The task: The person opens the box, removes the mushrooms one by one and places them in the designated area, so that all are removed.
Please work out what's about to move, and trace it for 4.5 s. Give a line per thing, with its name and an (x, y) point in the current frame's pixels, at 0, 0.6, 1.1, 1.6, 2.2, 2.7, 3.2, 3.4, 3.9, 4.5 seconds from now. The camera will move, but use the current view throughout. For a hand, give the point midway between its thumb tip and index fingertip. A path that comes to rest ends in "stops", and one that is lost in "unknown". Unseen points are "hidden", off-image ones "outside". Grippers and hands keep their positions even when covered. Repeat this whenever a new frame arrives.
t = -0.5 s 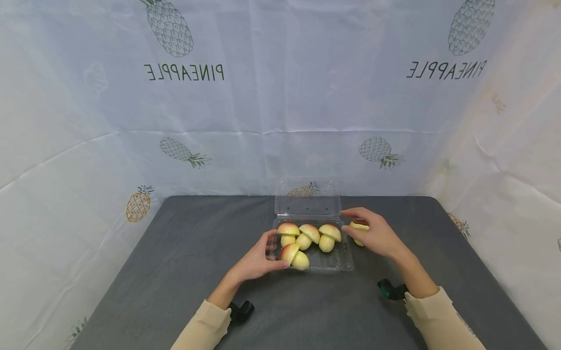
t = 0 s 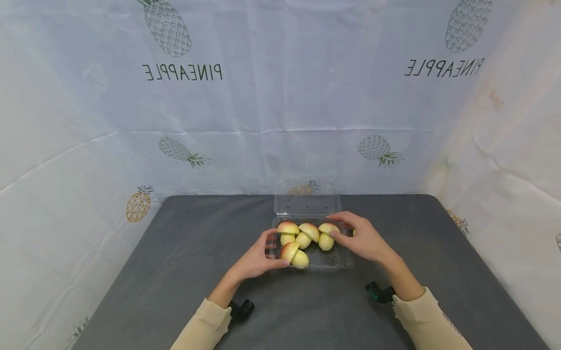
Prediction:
yellow toy mushroom with reddish cap: (295, 256) (295, 256) (295, 256) (295, 256) (293, 256) (294, 254) (301, 250) (304, 248) (315, 244) (333, 240)
right hand: (328, 228) (311, 239) (299, 245) (293, 249) (286, 254) (290, 251) (297, 246) (301, 244) (313, 240) (335, 236)

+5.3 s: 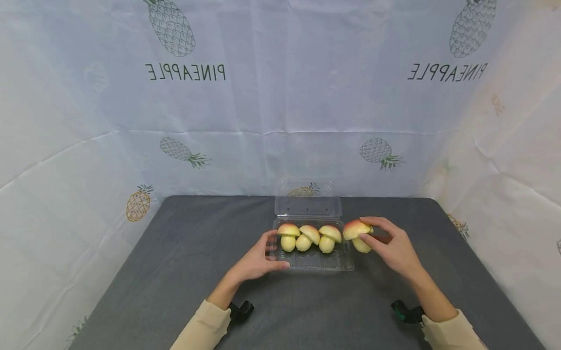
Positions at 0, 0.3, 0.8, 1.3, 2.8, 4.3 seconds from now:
yellow toy mushroom with reddish cap: (358, 234) (365, 230) (377, 226) (384, 224) (382, 233) hidden
right hand: (363, 230) (372, 226) (385, 222) (391, 218) (392, 226) (355, 226)

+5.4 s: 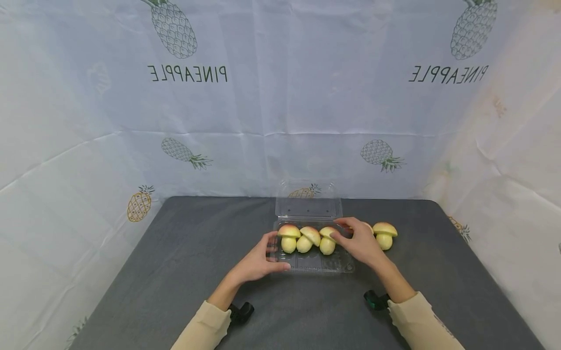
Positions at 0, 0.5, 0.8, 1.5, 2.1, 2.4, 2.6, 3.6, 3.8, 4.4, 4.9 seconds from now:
yellow toy mushroom with reddish cap: (329, 240) (329, 240) (329, 240) (329, 241) (331, 239) (334, 237) (335, 237) (350, 239) (355, 240) (372, 238) (386, 235)
right hand: (334, 230) (329, 232) (327, 234) (327, 235) (331, 232) (333, 231) (335, 230) (352, 233) (356, 233) (376, 232) (391, 229)

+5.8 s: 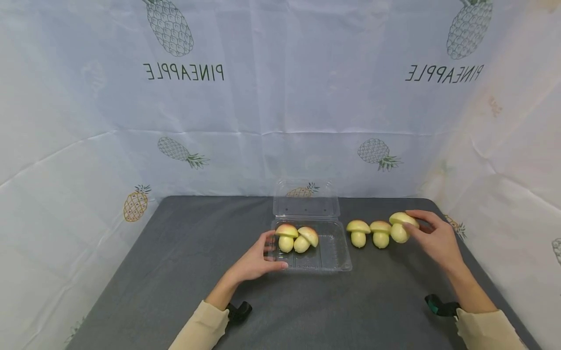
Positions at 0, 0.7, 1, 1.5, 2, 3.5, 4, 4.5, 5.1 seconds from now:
yellow toy mushroom with reddish cap: (401, 227) (406, 230) (404, 234) stops
right hand: (410, 221) (412, 225) (410, 227) (407, 228) (405, 224) (363, 226) (346, 228) (330, 231) (314, 233)

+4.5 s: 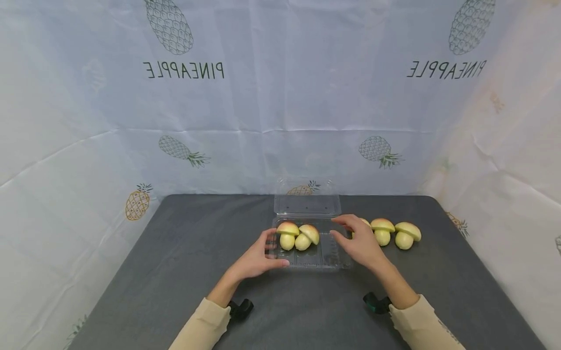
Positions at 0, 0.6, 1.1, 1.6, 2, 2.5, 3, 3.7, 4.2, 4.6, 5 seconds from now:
yellow toy mushroom with reddish cap: (307, 237) (307, 237) (307, 237) (305, 238) (306, 237) (309, 236) (312, 236) (320, 243) (328, 246) (340, 247) (357, 244)
right hand: (332, 229) (315, 231) (309, 231) (306, 231) (305, 230) (309, 228) (312, 229) (318, 236) (327, 239) (340, 242) (361, 239)

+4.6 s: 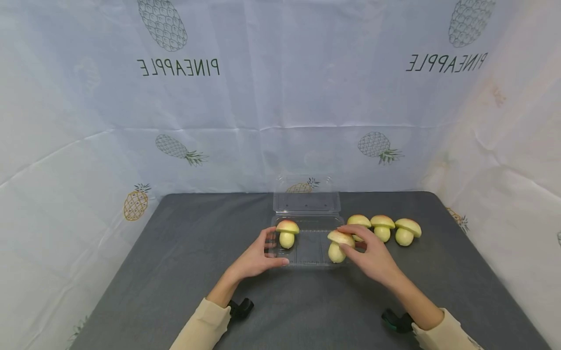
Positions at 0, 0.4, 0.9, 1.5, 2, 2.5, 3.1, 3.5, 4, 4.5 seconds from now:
yellow toy mushroom with reddish cap: (339, 245) (356, 243) (376, 244) (390, 249) (394, 253) (394, 253) (399, 255) stops
right hand: (339, 240) (360, 237) (380, 239) (394, 243) (396, 246) (399, 243) (385, 236) (372, 230) (351, 229) (333, 227)

